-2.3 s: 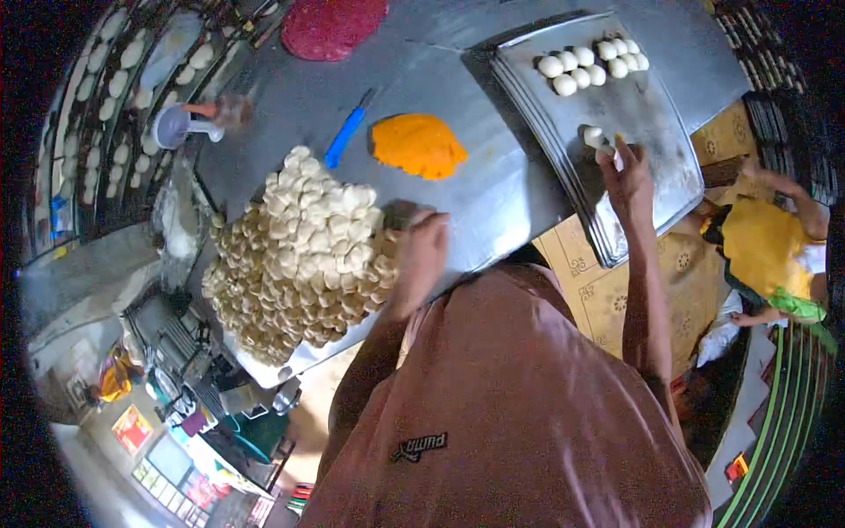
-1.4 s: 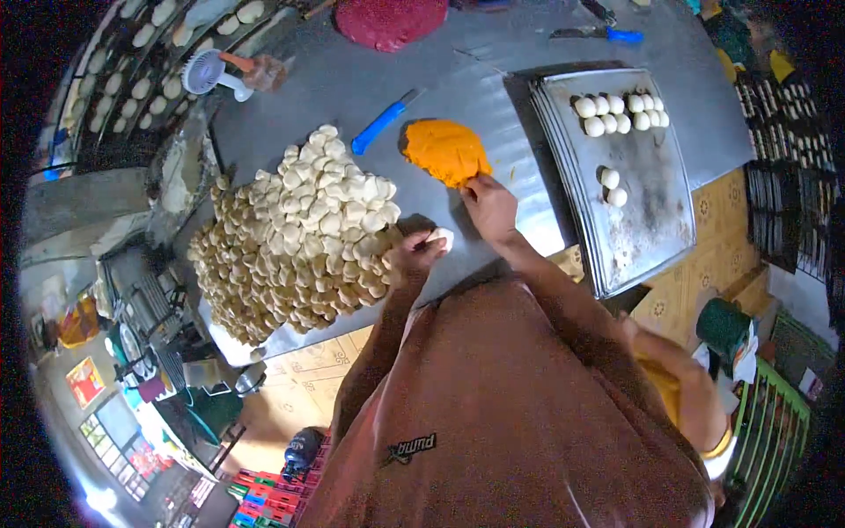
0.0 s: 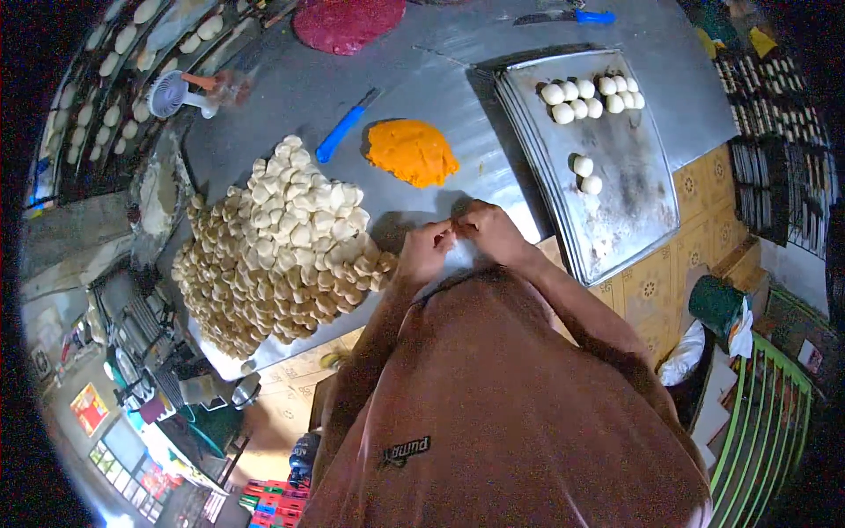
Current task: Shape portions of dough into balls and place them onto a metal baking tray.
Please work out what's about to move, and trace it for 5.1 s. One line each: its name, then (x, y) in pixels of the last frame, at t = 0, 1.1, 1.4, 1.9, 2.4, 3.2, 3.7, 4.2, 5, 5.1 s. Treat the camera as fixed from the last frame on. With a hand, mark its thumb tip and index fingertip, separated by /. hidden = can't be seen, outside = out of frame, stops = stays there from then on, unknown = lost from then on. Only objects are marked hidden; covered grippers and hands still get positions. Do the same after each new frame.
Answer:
white dough ball: (453, 230) (513, 201) (598, 163) stops
white dough ball: hidden hidden hidden (307, 199) (361, 229) (440, 219) (443, 223) (463, 230) (482, 230) (506, 222)
left hand: (451, 235)/(450, 230) (491, 220)/(493, 199) (481, 221)/(484, 206) (312, 207)/(306, 191) (350, 226)/(356, 219) (437, 226)/(444, 216) (442, 226)/(443, 215) (457, 237)/(459, 227) (465, 227)/(467, 218) (484, 226)/(487, 217)
right hand: (460, 232)/(459, 226) (525, 207)/(526, 193) (601, 160)/(603, 149) (494, 210)/(489, 197) (445, 185)/(446, 175) (451, 226)/(448, 217) (455, 229)/(448, 216) (465, 230)/(469, 225) (480, 241)/(482, 222) (509, 229)/(511, 219)

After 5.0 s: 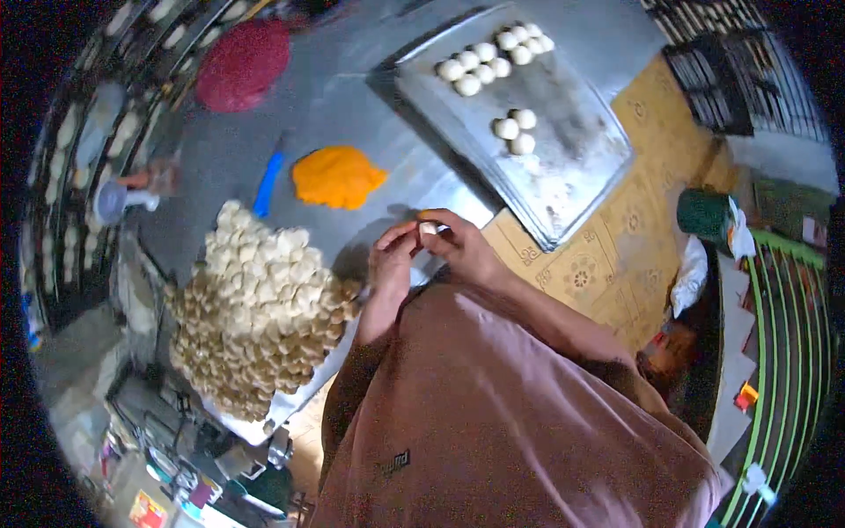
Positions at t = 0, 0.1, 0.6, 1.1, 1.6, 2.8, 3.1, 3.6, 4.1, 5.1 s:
white dough ball: (428, 228) (450, 211) (538, 136) stops
white dough ball: hidden hidden hidden (290, 308) (377, 256) (386, 232) (404, 235) (414, 229) (422, 221) hidden
left hand: (414, 231)/(414, 221) (432, 223)/(433, 212) (412, 257)/(407, 244) (305, 298)/(295, 290) (381, 260)/(375, 246) (390, 231)/(390, 217) (408, 240)/(406, 233) (418, 251)/(400, 221) (406, 222)/(405, 213) (368, 263)/(361, 250)
right hand: (430, 239)/(427, 220) (454, 218)/(453, 207) (539, 129)/(542, 123) (406, 197)/(403, 187) (380, 177)/(380, 169) (401, 236)/(391, 226) (411, 232)/(407, 227) (424, 233)/(419, 226) (425, 222)/(418, 205) (448, 161)/(439, 145)

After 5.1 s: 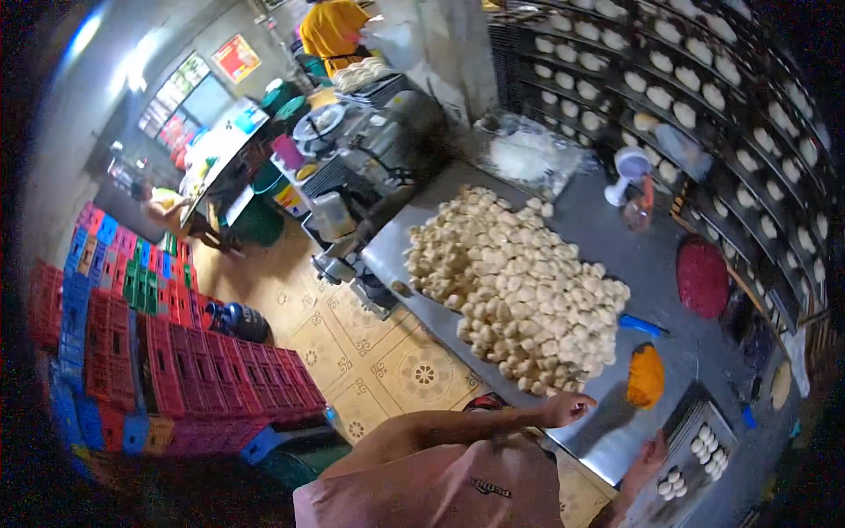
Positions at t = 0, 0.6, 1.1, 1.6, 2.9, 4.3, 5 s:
left hand: (584, 407)/(593, 401) (407, 426)/(405, 421) (348, 425)/(350, 421) (310, 401)/(313, 397) (245, 265)/(249, 265) (295, 154)/(298, 158) (303, 139)/(303, 143)
right hand: (650, 447)/(660, 438) (494, 413)/(496, 403) (430, 408)/(434, 400) (388, 375)/(396, 375) (302, 240)/(307, 245) (340, 143)/(341, 147) (354, 106)/(356, 109)

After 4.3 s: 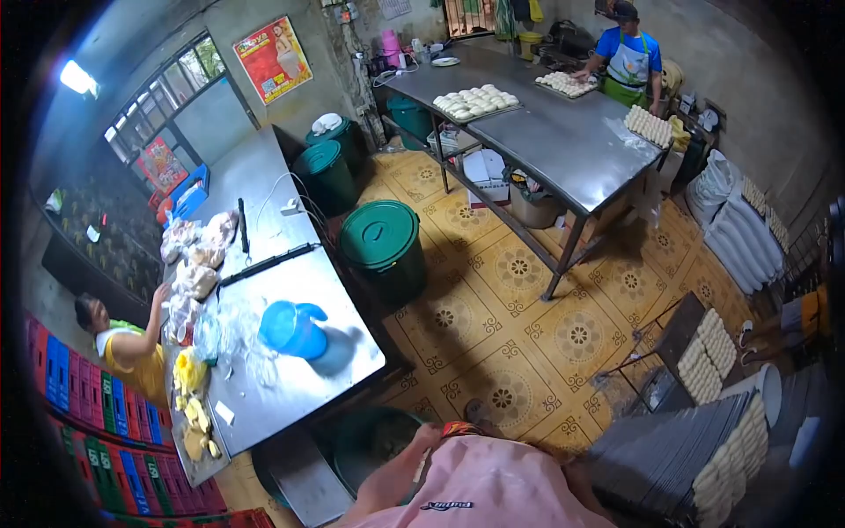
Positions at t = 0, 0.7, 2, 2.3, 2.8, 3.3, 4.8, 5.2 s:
left hand: (440, 430)/(439, 428) (442, 372)/(438, 374) (391, 199)/(392, 200) (395, 199)/(397, 200) (374, 181)/(374, 182) (342, 166)/(343, 167) (365, 135)/(366, 136) (365, 137)/(366, 139)
right hand: (564, 465)/(561, 466) (567, 337)/(566, 340) (421, 148)/(420, 151) (414, 124)/(412, 128) (388, 118)/(388, 122) (383, 101)/(384, 100) (403, 97)/(405, 94) (402, 93)/(406, 89)

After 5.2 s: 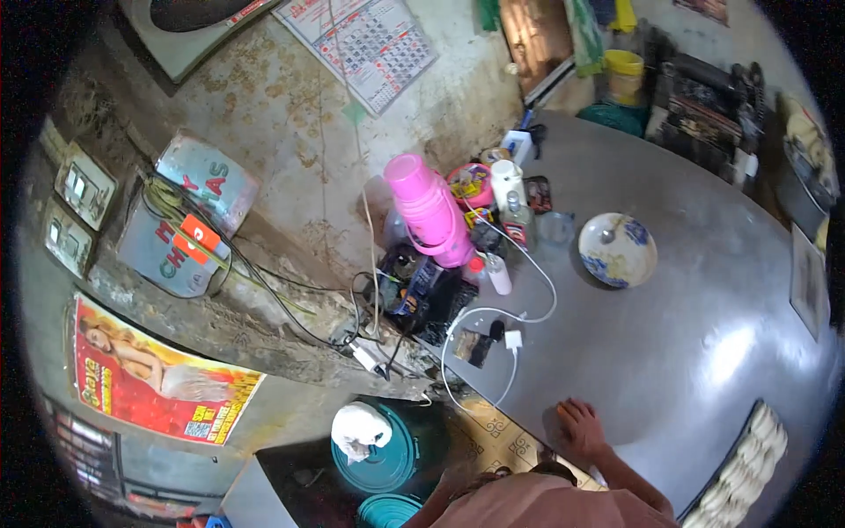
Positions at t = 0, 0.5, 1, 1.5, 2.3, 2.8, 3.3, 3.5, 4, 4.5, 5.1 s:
left hand: (470, 473)/(470, 467) (467, 470)/(468, 474) (563, 491)/(559, 491) outside unknown
right hand: (560, 433)/(561, 407) (566, 522)/(580, 510) outside outside unknown

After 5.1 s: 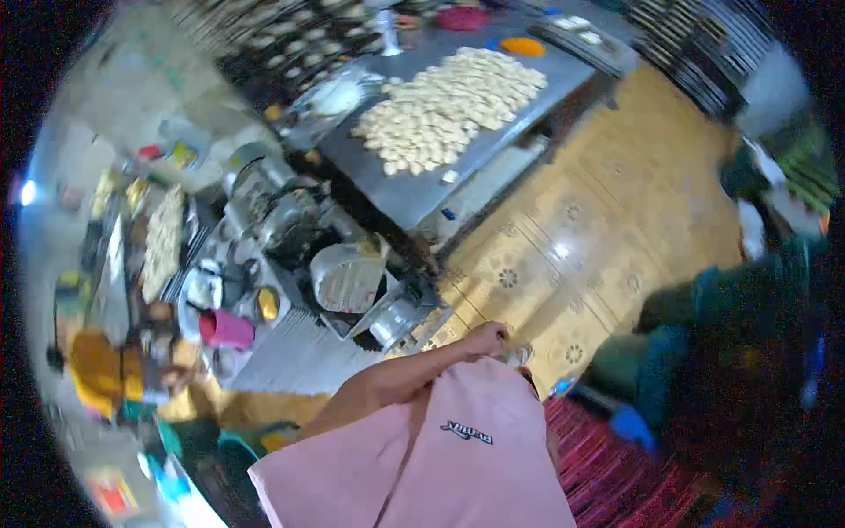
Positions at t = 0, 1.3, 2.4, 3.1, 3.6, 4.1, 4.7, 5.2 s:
white dough ball: hidden hidden (541, 82) (551, 68) (556, 69) (561, 76) (572, 68) (601, 44)
left hand: (508, 344)/(509, 340) (525, 89)/(523, 85) (544, 81)/(541, 86) (550, 66)/(550, 69) (555, 72)/(554, 73) (561, 76)/(555, 74) (556, 74)/(548, 72) (585, 46)/(574, 35)
right hand: (542, 427)/(540, 431) (609, 122)/(607, 124) (537, 63)/(537, 61) (557, 70)/(552, 71) (561, 66)/(555, 64) (565, 75)/(566, 77) (566, 68)/(561, 66) (604, 44)/(601, 43)

